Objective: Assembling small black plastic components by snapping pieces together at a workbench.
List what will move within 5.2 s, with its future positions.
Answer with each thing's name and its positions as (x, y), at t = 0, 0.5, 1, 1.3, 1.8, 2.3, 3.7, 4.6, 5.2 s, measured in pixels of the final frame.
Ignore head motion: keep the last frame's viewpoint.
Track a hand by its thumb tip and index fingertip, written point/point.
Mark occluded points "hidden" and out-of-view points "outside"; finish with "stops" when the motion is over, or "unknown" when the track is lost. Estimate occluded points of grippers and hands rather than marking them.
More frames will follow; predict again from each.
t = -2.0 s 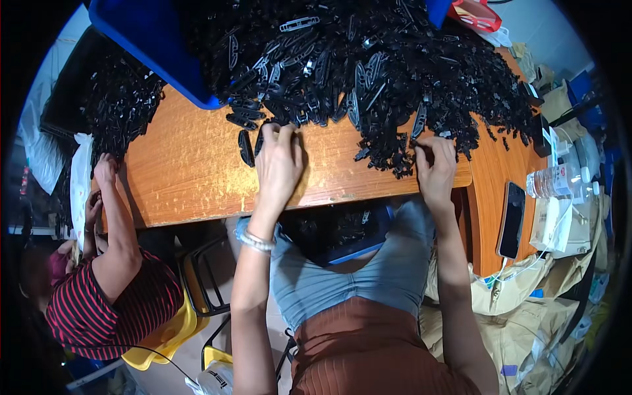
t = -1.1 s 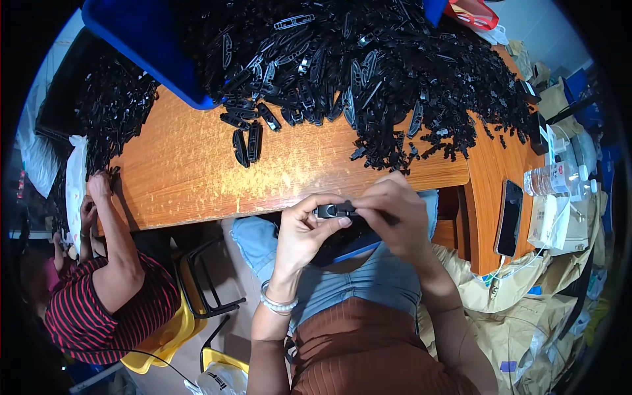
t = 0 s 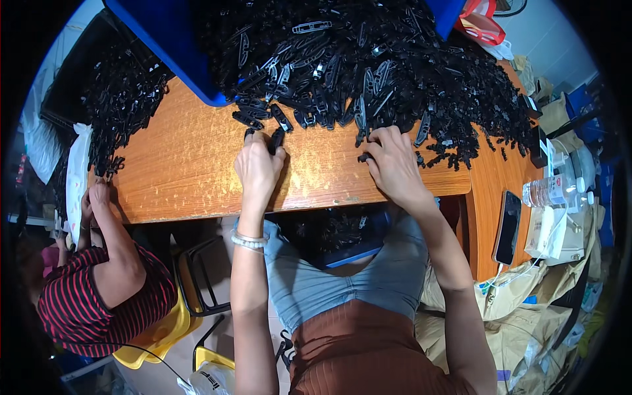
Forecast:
black oblong plastic housing: (276, 140) (320, 185) (331, 200) (330, 202) (337, 214) hidden hidden hidden hidden
black oblong plastic housing: (249, 133) (249, 133) (249, 133) (249, 133) (249, 133) (254, 149) (315, 191) (326, 201) (345, 203)
small black plastic clip: (363, 157) (346, 171) (343, 198) (344, 197) hidden hidden hidden hidden hidden
small black plastic clip: hidden (352, 144) (352, 144) (352, 144) (352, 144) hidden (355, 177) (343, 202) hidden
left hand: (275, 147)/(263, 137) (327, 194)/(316, 178) (339, 211)/(331, 185) (339, 209)/(333, 194) (332, 221)/(331, 205) (256, 150)/(243, 146) (323, 207)/(316, 190) (342, 213)/(340, 199) (346, 221)/(344, 208)
right hand: (372, 158)/(370, 148) (359, 181)/(353, 169) (350, 202)/(344, 192) (357, 203)/(351, 188) (354, 223)/(346, 205) (356, 151)/(350, 146) (364, 174)/(359, 164) (356, 208)/(351, 201) (356, 221)/(353, 202)

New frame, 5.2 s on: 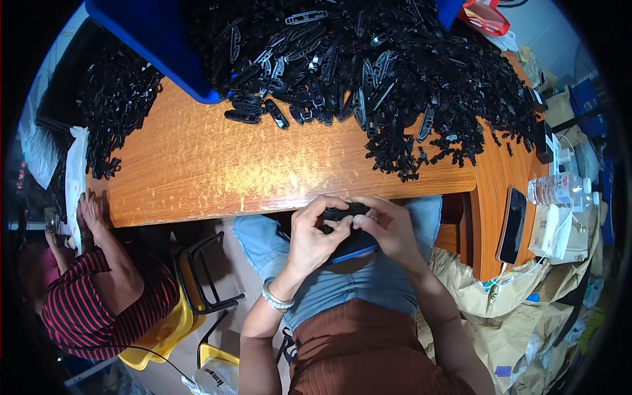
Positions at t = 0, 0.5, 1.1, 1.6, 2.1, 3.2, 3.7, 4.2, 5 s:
black oblong plastic housing: (241, 117) (243, 115) (319, 173) (355, 202) (348, 208) hidden hidden hidden hidden
black oblong plastic housing: (275, 114) (275, 114) (275, 114) (275, 114) (275, 114) (271, 111) (327, 169) (361, 202) (344, 209)
small black plastic clip: hidden hidden (422, 145) (375, 190) (364, 206) hidden hidden hidden hidden
small black plastic clip: hidden hidden hidden hidden hidden hidden (434, 164) (368, 200) hidden
left hand: (347, 221)/(344, 209) (239, 131)/(231, 109) (318, 181)/(316, 166) (357, 210)/(355, 188) (358, 217)/(356, 197) (279, 116)/(263, 123) (323, 181)/(315, 172) (362, 220)/(353, 199) (346, 214)/(337, 196)
right hand: (357, 222)/(354, 202) (386, 219)/(377, 214) (427, 148)/(422, 141) (390, 197)/(387, 186) (383, 204)/(378, 198) (419, 185)/(417, 177) (434, 176)/(436, 173) (378, 201)/(373, 192) (360, 220)/(358, 202)

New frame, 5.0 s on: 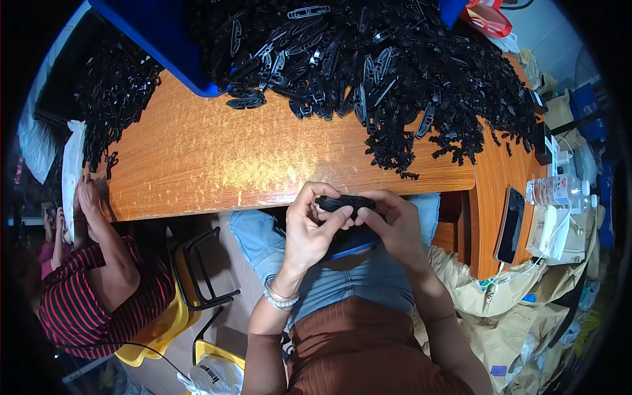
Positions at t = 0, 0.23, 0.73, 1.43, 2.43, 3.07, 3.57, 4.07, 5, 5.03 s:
black oblong plastic housing: (345, 204) (349, 218) hidden hidden hidden hidden hidden hidden hidden hidden
black oblong plastic housing: (246, 102) (246, 102) (276, 121) (355, 217) (377, 222) hidden hidden hidden hidden hidden
black oblong plastic housing: hidden hidden hidden hidden hidden (314, 163) (361, 200) (358, 208) stops
small black plastic clip: (409, 176) (409, 176) (411, 177) (366, 215) hidden hidden hidden hidden hidden hidden
small black plastic clip: hidden hidden hidden hidden hidden (414, 150) (373, 192) (369, 207) hidden hidden
left hand: (346, 210)/(338, 191) (311, 179)/(314, 170) (264, 137)/(258, 128) (355, 228)/(355, 210) (306, 128)/(305, 115) (318, 175)/(306, 165) (361, 209)/(360, 189) (367, 220)/(357, 187) (353, 213)/(355, 203) (352, 212)/(355, 203)
right hand: (360, 217)/(358, 199) (368, 226)/(363, 208) (420, 182)/(422, 175) (377, 222)/(373, 213) (374, 232)/(367, 219) (416, 151)/(419, 148) (385, 199)/(378, 192) (380, 210)/(377, 207) (369, 221)/(367, 206) (370, 221)/(369, 206)

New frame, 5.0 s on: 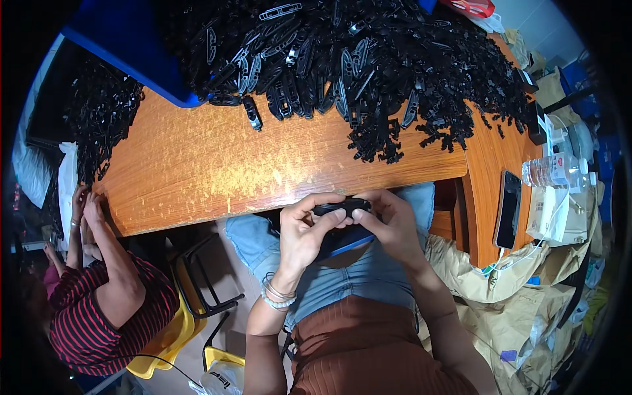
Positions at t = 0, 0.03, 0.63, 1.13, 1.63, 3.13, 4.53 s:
black oblong plastic housing: (252, 113) (252, 113) (257, 119) (329, 181) (340, 209) hidden hidden
black oblong plastic housing: hidden hidden hidden (227, 134) (227, 134) (328, 180) (333, 217)
small black plastic clip: hidden hidden (397, 163) (395, 172) (354, 203) hidden hidden
small black plastic clip: hidden hidden hidden hidden hidden (401, 141) (347, 214)
left hand: (340, 211)/(342, 200) (339, 209)/(342, 200) (253, 130)/(245, 135) (324, 192)/(319, 179) (342, 218)/(340, 199) (329, 189)/(322, 177) (342, 224)/(340, 206)
right hand: (358, 217)/(356, 201) (359, 216)/(357, 201) (400, 166)/(406, 157) (400, 169)/(396, 162) (369, 205)/(363, 197) (411, 148)/(414, 140) (365, 218)/(360, 212)

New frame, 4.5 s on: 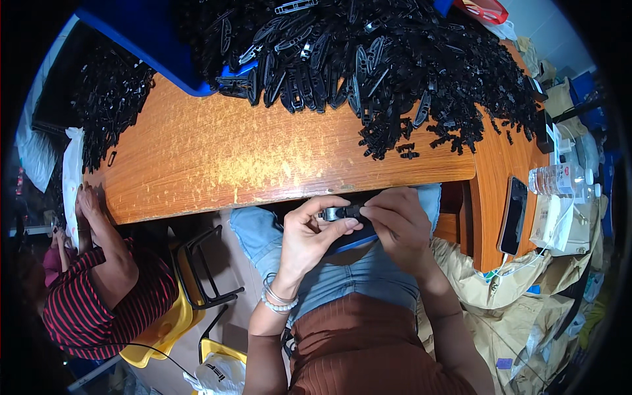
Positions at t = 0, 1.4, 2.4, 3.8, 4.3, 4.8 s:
black oblong plastic housing: hidden (351, 177) (343, 209) hidden hidden hidden
black oblong plastic housing: hidden hidden hidden (333, 170) (361, 205) (345, 210)
small black plastic clip: (409, 155) (397, 188) (360, 204) hidden hidden hidden
small black plastic clip: hidden hidden hidden (391, 174) (380, 184) (363, 208)
left hand: (349, 221)/(348, 202) (344, 188)/(338, 174) (354, 217)/(351, 201) (339, 183)/(333, 142) (364, 215)/(366, 182) (355, 215)/(355, 199)
right hand: (372, 215)/(368, 209) (404, 189)/(398, 177) (377, 211)/(374, 199) (402, 184)/(404, 176) (378, 211)/(375, 200) (378, 214)/(373, 206)

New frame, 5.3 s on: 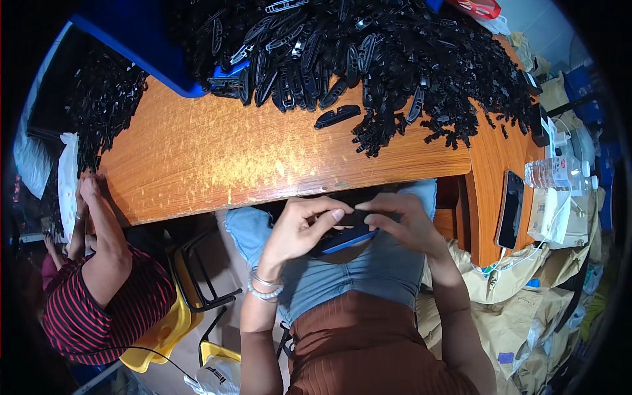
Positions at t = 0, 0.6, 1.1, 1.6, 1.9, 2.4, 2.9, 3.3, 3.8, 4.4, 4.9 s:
black oblong plastic housing: (337, 117) (327, 124) (282, 169) (332, 184) (334, 209) (342, 211) hidden hidden hidden hidden hidden
black oblong plastic housing: hidden hidden hidden hidden hidden hidden hidden (359, 106) (348, 171) (336, 192) (335, 222)
small black plastic clip: hidden (403, 132) (385, 158) (379, 169) (348, 203) hidden hidden hidden hidden hidden hidden
small black plastic clip: hidden hidden hidden hidden hidden hidden hidden (398, 140) (370, 166) (349, 191) hidden
left hand: (341, 216)/(343, 208) (320, 134)/(313, 124) (266, 168)/(267, 158) (328, 198)/(325, 169) (345, 220)/(341, 200) (342, 218)/(344, 206) (387, 138)/(369, 126) (363, 114)/(351, 118) (349, 181)/(342, 166) (347, 200)/(343, 183) (332, 219)/(334, 211)
right hand: (368, 220)/(362, 208) (402, 130)/(408, 129) (391, 164)/(392, 157) (388, 175)/(388, 168) (363, 204)/(363, 197) (360, 216)/(358, 199) (398, 149)/(396, 138) (404, 144)/(407, 140) (382, 180)/(382, 169) (365, 196)/(359, 187) (355, 227)/(346, 217)

